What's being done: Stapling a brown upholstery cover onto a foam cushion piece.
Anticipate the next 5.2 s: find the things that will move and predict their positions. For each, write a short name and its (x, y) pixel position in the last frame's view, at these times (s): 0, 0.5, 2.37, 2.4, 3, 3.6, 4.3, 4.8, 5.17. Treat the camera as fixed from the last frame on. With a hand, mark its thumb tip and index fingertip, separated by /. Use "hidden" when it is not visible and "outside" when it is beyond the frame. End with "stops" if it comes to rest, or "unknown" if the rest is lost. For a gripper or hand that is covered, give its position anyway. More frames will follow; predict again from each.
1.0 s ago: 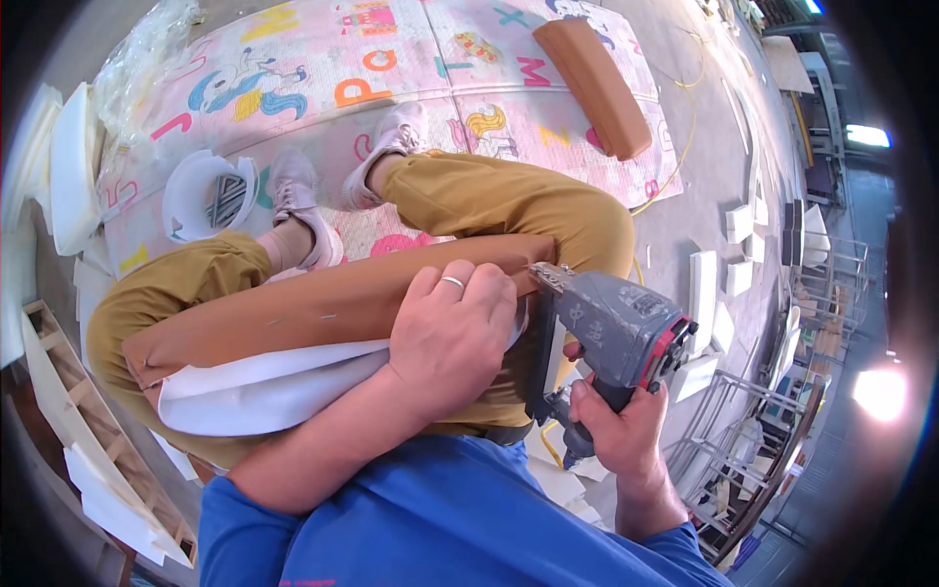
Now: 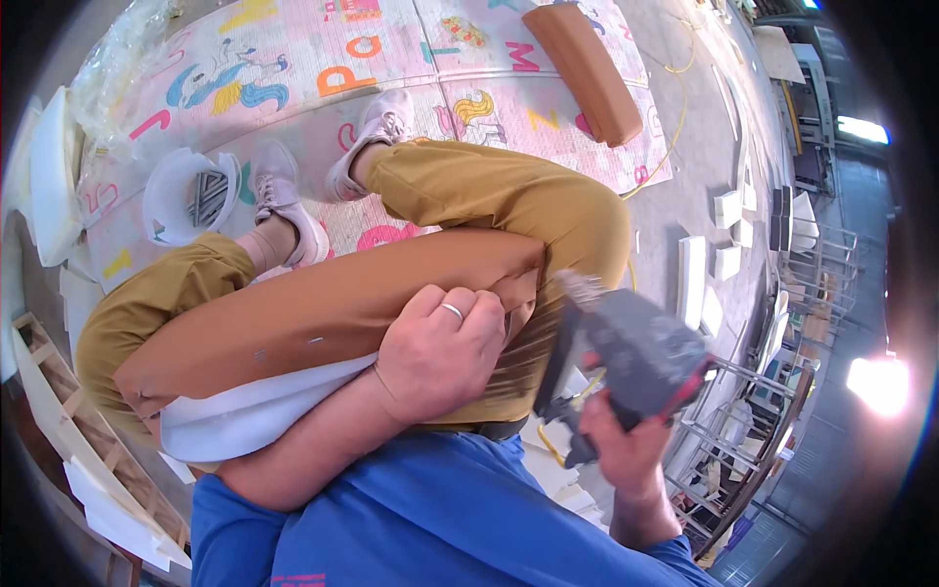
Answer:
foam cushion piece with brown cover: (330, 335) (345, 330) (321, 371) (320, 369) (315, 360) (318, 346) (342, 335) (310, 315) (333, 326)
gray pneumatic staple gun: (628, 360) (550, 378) hidden hidden hidden hidden hidden hidden hidden
left hand: (486, 332)/(492, 311) (240, 390)/(224, 296) (304, 374)/(269, 315) (304, 371)/(270, 311) (300, 358)/(283, 321) (308, 343)/(296, 302) (321, 312)/(322, 297) (337, 374)/(331, 369) (353, 373)/(352, 374)
right hand: (595, 397)/(601, 364) (539, 325)/(550, 317) (355, 335)/(339, 332) (354, 332)/(339, 328) (337, 316)/(336, 313) (351, 326)/(352, 320) (381, 304)/(367, 279) (395, 367)/(376, 356) (446, 401)/(450, 398)

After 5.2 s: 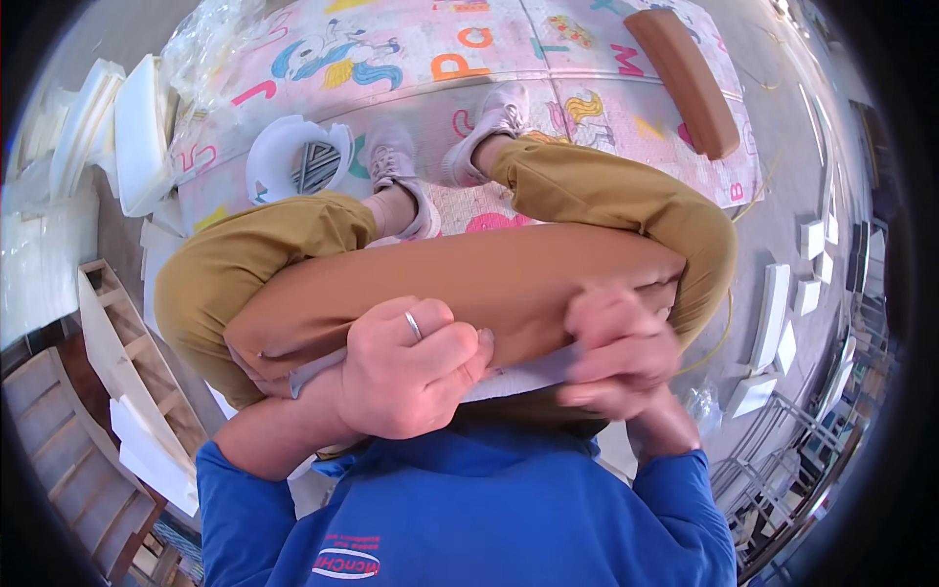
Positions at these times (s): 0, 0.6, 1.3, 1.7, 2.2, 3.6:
foam cushion piece with brown cover: (462, 296) (541, 327) (500, 341) (460, 316) (424, 313) (406, 313)
gray pneumatic staple gun: hidden hidden hidden (737, 408) (607, 398) (578, 413)
left hand: (475, 346)/(477, 346) (470, 354)/(501, 341) (492, 325)/(497, 320) (500, 357)/(502, 356) (498, 369)/(497, 356) (448, 384)/(451, 372)
right hand: (566, 383)/(571, 380) (578, 357)/(589, 347) (552, 346)/(560, 344) (710, 416)/(712, 409) (565, 452)/(572, 429) (532, 465)/(539, 432)

